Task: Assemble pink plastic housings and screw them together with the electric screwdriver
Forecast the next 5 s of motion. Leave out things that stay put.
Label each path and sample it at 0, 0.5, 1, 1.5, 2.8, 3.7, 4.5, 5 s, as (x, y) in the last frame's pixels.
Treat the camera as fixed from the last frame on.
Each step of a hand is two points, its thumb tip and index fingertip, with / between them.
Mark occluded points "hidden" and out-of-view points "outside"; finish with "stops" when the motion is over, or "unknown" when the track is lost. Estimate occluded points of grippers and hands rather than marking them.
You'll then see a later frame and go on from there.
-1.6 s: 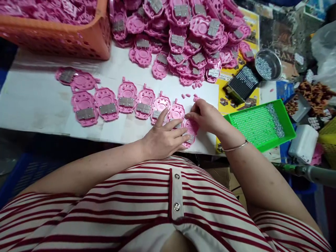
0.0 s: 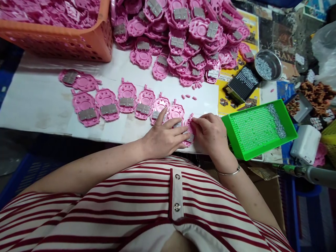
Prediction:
pink plastic housing with grey plate: (79, 80) (79, 80) (79, 80) (79, 80) (79, 80) (54, 74) (72, 85) (72, 85)
pink plastic housing with grey plate: (188, 131) (188, 130) (189, 130) (198, 121) (175, 115) stops
left hand: (185, 143)/(191, 136) (186, 143)/(190, 135) (186, 143)/(190, 136) (194, 136)/(197, 128) (93, 13)/outside (91, 114)/(58, 76) (21, 23)/outside outside
right hand: (193, 122)/(191, 120) (195, 122)/(191, 118) (192, 126)/(190, 119) (209, 121)/(211, 106) (95, 70)/(97, 70) (94, 116)/(66, 81) (78, 16)/outside outside

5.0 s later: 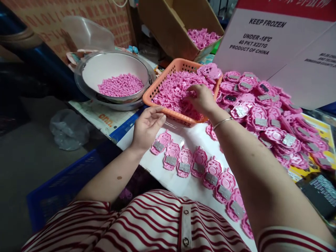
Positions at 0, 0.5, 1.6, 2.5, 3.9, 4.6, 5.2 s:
pink plastic housing with grey plate: (161, 142) (161, 142) (161, 142) (161, 142) (161, 142) (162, 139) (162, 135)
handful of small pink plastic parts: (190, 97) (163, 105) (131, 142) (151, 151) (213, 136) (207, 138) (203, 140)
left hand: (165, 116)/(162, 108) (151, 87)/(168, 93) (134, 126)/(133, 129) (159, 135)/(161, 138) (211, 150)/(208, 142) (164, 148)/(168, 143) (163, 146)/(166, 146)
right hand: (188, 96)/(187, 90) (160, 107)/(154, 100) unknown

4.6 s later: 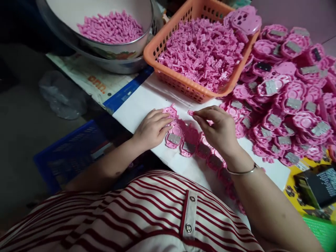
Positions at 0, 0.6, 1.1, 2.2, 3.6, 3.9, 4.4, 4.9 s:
left hand: (171, 126)/(174, 120) (169, 123)/(172, 123) (166, 123)/(173, 123) (168, 123)/(172, 118) (171, 138)/(178, 135) stops
right hand: (194, 116)/(191, 115) (175, 108)/(174, 113) (175, 111)/(175, 114) (209, 112)/(208, 113) (183, 124)/(180, 122) (183, 126)/(181, 125) (181, 127)/(181, 129) (185, 126)/(184, 126)

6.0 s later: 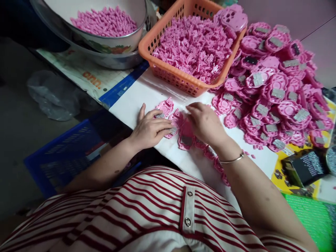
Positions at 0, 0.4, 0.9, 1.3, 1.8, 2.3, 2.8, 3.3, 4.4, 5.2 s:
pink plastic housing with grey plate: (173, 125) (175, 123) (178, 119) stops
left hand: (169, 128)/(173, 127) (170, 129)/(173, 128) (183, 126)/(182, 127) (184, 135)/(183, 130) (187, 129)/(190, 126) (189, 127)/(190, 134) (190, 130)/(192, 127) (191, 147)/(189, 134) (183, 146)/(186, 137) (182, 147)/(185, 137)
right hand: (189, 113)/(188, 111) (205, 102)/(208, 107) (187, 128)/(185, 126) (196, 123)/(196, 123) (193, 128)/(192, 125) (193, 135)/(190, 125) (195, 137)/(195, 131) (201, 131)/(202, 125) (187, 131)/(187, 132) (216, 120)/(212, 117)

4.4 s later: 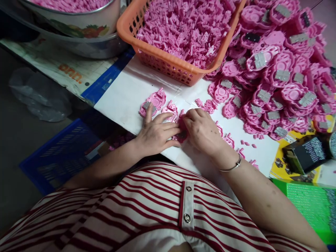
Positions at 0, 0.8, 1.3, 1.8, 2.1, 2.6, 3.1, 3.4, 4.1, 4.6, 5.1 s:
pink plastic housing with grey plate: (180, 130) (182, 128) (180, 129) (180, 128) (180, 128) (182, 128) (184, 124) (183, 120) stops
left hand: (180, 141)/(183, 131) (179, 142)/(181, 132) (178, 141)/(182, 131) (179, 141)/(181, 131) (180, 141)/(181, 130) (179, 141)/(181, 130) (184, 143)/(185, 132) (197, 144)/(200, 133) (192, 144)/(196, 136) stops
right hand: (183, 125)/(184, 126) (214, 111)/(210, 107) (187, 120)/(182, 118) (189, 119)/(183, 117) (187, 124)/(184, 120) (198, 118)/(194, 107) (204, 102)/(201, 105) (210, 118)/(207, 115) (203, 123)/(196, 119) stops

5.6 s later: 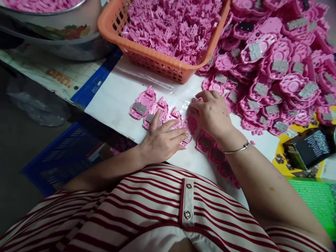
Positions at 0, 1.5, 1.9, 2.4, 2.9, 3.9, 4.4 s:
right hand: (194, 105)/(190, 109) (183, 112)/(187, 110) (212, 112)/(210, 112) (201, 114)/(197, 113) (190, 124)/(188, 125) (191, 124)/(187, 124) (189, 125)/(185, 123)

